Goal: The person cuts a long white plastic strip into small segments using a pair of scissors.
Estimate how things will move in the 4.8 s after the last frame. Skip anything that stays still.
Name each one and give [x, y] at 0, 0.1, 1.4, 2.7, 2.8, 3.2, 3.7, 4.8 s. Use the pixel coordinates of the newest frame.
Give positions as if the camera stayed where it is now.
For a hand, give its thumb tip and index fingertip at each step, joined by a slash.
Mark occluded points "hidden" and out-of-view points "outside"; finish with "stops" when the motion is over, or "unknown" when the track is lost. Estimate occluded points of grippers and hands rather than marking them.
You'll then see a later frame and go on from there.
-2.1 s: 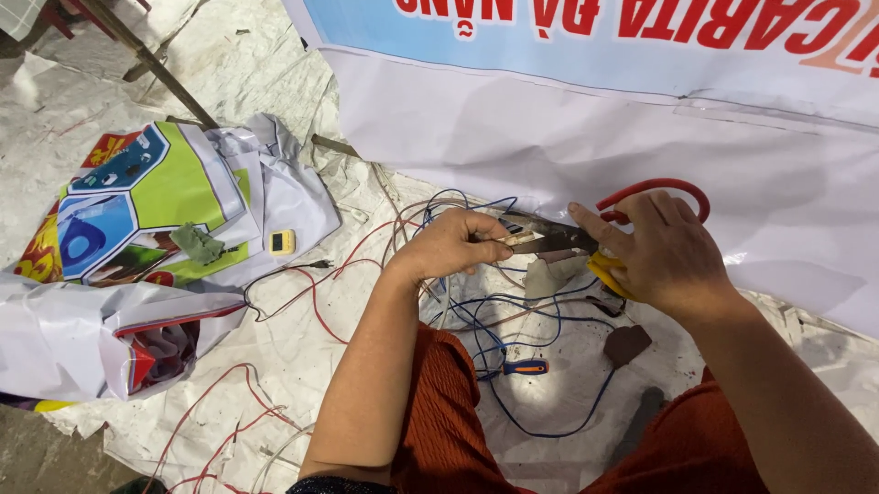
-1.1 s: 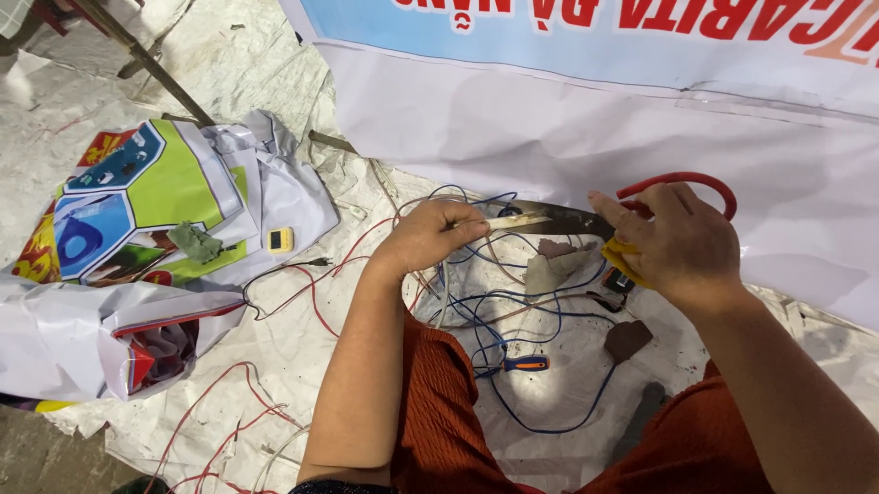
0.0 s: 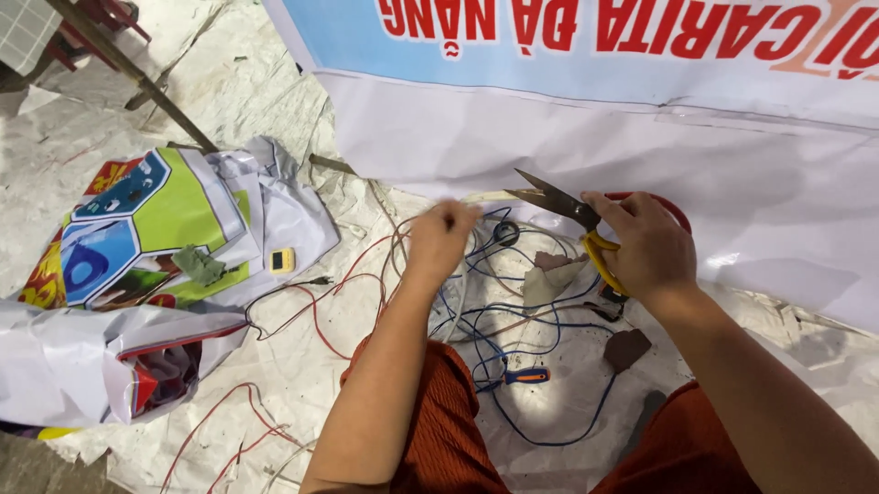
scissors with red and yellow handles: [593, 220] [588, 217] [592, 235] [583, 240] [581, 238] [582, 240] [585, 238] [538, 208]
long white plastic strip: [460, 204] [476, 200] [473, 192] [474, 196] [474, 194] [472, 195] [478, 195] [470, 206]
left hand: [484, 216]/[478, 223] [497, 204]/[512, 222] [503, 214]/[513, 197] [532, 248]/[522, 220] [532, 246]/[521, 219] [534, 238]/[522, 219] [525, 222]/[519, 210] [439, 178]/[464, 181]
right hand: [597, 244]/[589, 194] [596, 243]/[586, 192] [593, 255]/[584, 201] [581, 278]/[574, 204] [589, 272]/[574, 202] [587, 265]/[573, 207] [566, 269]/[574, 208] [520, 243]/[517, 205]

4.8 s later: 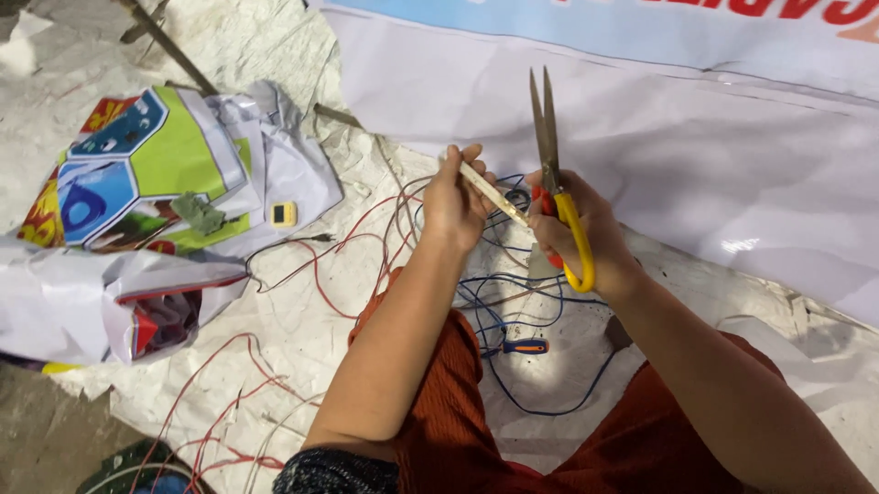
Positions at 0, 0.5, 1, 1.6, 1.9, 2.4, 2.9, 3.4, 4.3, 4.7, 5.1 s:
scissors with red and yellow handles: [552, 185] [509, 202] [513, 253] [513, 251] [516, 251] [520, 248] [521, 249] [522, 246] stops
long white plastic strip: [478, 180] [449, 178] [426, 166] [426, 165] [421, 163] [414, 161] [410, 166] [409, 171] [416, 172] stops
left hand: [446, 148]/[473, 152] [416, 128]/[466, 136] [385, 127]/[436, 121] [382, 130]/[436, 123] [377, 133]/[432, 127] [374, 139]/[423, 143] [356, 136]/[403, 131] [360, 139]/[395, 146] [364, 140]/[399, 149] [376, 142]/[409, 152] [375, 143]/[409, 152]
right hand: [530, 222]/[529, 181] [487, 239]/[483, 201] [481, 305]/[506, 226] [483, 299]/[504, 223] [492, 287]/[508, 230] [502, 273]/[515, 231] [508, 274]/[515, 227] [497, 296]/[519, 213] [510, 269]/[522, 220] [511, 276]/[525, 212] [509, 268]/[521, 213]

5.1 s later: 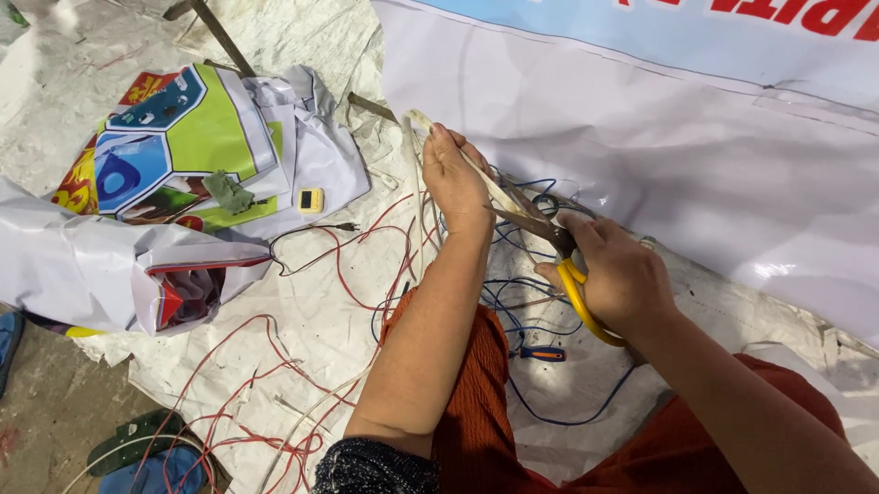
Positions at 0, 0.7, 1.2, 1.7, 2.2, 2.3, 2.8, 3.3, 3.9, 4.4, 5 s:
scissors with red and yellow handles: [567, 247] [567, 248] [567, 248] [567, 248] [586, 226] [599, 218] [642, 185] [709, 162] [700, 159] [685, 157] [686, 161]
long white plastic strip: [470, 163] [475, 164] [475, 166] [481, 166] [489, 170] [494, 172] [539, 169] [614, 210] [619, 197] [606, 202] [603, 206]
left hand: [426, 130]/[459, 142] [437, 132]/[468, 147] [433, 131]/[464, 145] [440, 131]/[473, 148] [444, 128]/[478, 145] [450, 129]/[485, 145] [511, 133]/[521, 163] [615, 217]/[619, 207] [614, 206]/[619, 213] [597, 204]/[599, 218] [595, 207]/[595, 224]
right hand: [545, 272]/[564, 218] [534, 295]/[563, 215] [545, 274]/[566, 228] [538, 276]/[565, 225] [556, 259]/[575, 218] [570, 247]/[580, 192] [604, 224]/[615, 173] [659, 193]/[675, 147] [656, 175]/[668, 145] [641, 191]/[654, 147] [643, 189]/[652, 150]

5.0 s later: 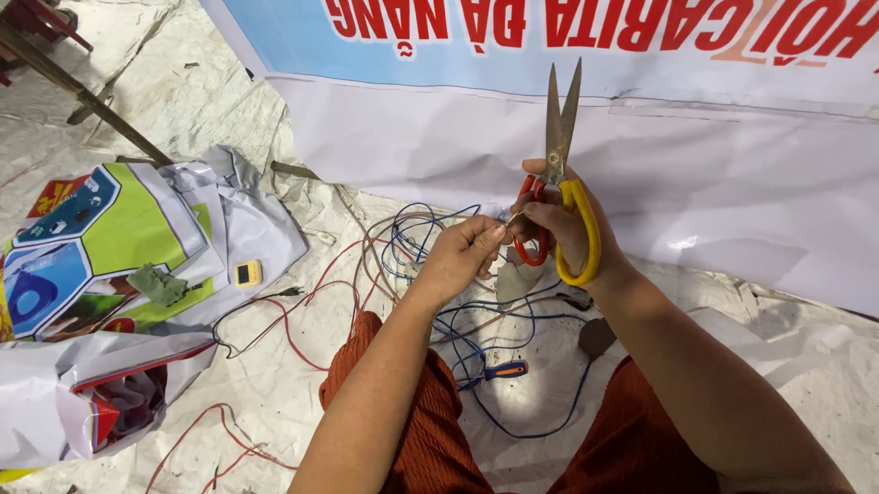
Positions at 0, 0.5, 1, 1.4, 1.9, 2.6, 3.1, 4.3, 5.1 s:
scissors with red and yellow handles: [556, 176] [560, 174] [563, 172] [560, 176] [551, 177] [537, 188] [480, 263] [477, 275] [483, 270]
long white plastic strip: [504, 225] [506, 220] [483, 229] [483, 229] [476, 224] [451, 217] [378, 219] [356, 215] [355, 215]
left hand: [499, 227]/[504, 242] [500, 217]/[505, 228] [508, 231]/[502, 224] [500, 233]/[500, 228] [489, 227]/[488, 225] [428, 182]/[445, 216] [338, 180]/[359, 175] [305, 177]/[332, 192] [301, 175]/[331, 202]
right hand: [528, 205]/[529, 171] [533, 213]/[533, 165] [536, 215]/[538, 167] [535, 219]/[531, 176] [525, 216]/[522, 175] [511, 215]/[511, 177] [469, 328]/[475, 249] [463, 307]/[473, 252] [483, 298]/[474, 245]

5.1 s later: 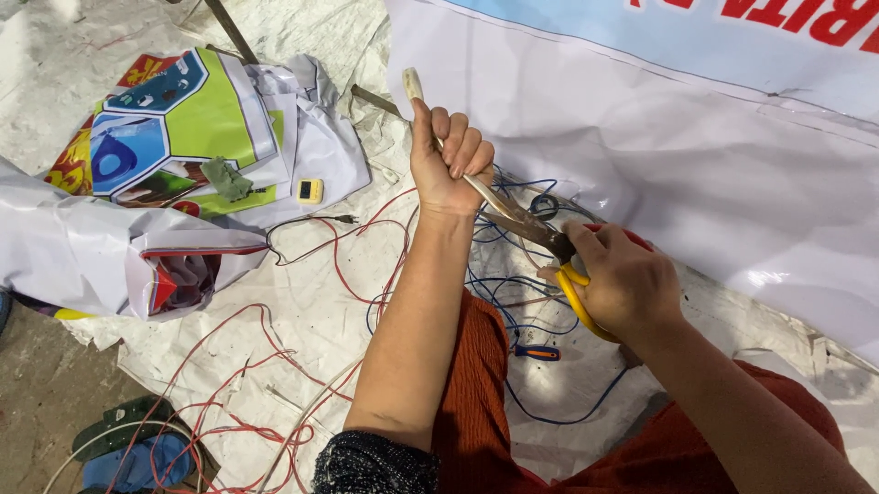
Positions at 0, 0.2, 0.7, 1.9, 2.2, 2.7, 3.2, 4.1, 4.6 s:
scissors with red and yellow handles: [567, 251] [572, 247] [570, 252] [570, 249] [572, 248] [569, 249] [574, 245] [643, 200] [628, 206]
long white plastic strip: [452, 159] [463, 165] [465, 166] [473, 169] [474, 168] [483, 171] [479, 166] [520, 169] [576, 207]
left hand: [408, 103]/[432, 140] [421, 104]/[445, 144] [425, 105]/[445, 142] [435, 110]/[456, 147] [435, 110]/[457, 147] [445, 114]/[466, 150] [440, 113]/[460, 147] [556, 163]/[496, 193] [567, 209]/[576, 199]
right hand: [558, 280]/[567, 222] [545, 285]/[570, 215] [562, 287]/[567, 225] [558, 283]/[566, 219] [559, 281]/[570, 222] [548, 285]/[568, 212] [552, 266]/[576, 227] [615, 228]/[617, 170] [604, 224]/[604, 184]

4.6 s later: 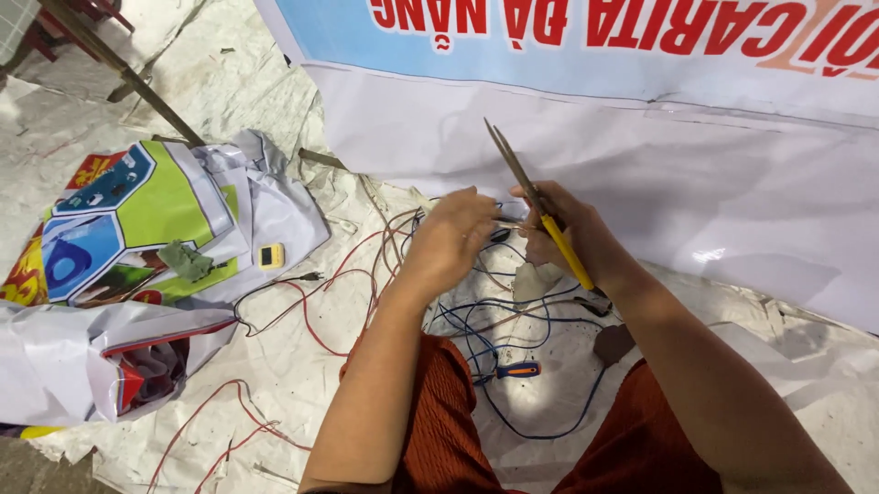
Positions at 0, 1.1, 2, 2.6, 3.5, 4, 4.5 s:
scissors with red and yellow handles: [541, 213] [558, 186] [568, 224] [564, 234] [566, 243] stops
long white plastic strip: [497, 222] [502, 226] [474, 230] [469, 241] stops
left hand: [489, 226]/[496, 215] [499, 238]/[501, 239] [494, 238]/[490, 232] [491, 250]/[491, 241] [485, 260]/[489, 249] [487, 254]/[489, 246] [459, 243]/[457, 243]
right hand: [525, 232]/[517, 197] [531, 215]/[527, 182] [553, 260]/[557, 190] [567, 247]/[549, 201] [559, 276]/[549, 207] [585, 247]/[549, 209] [579, 251]/[558, 213]

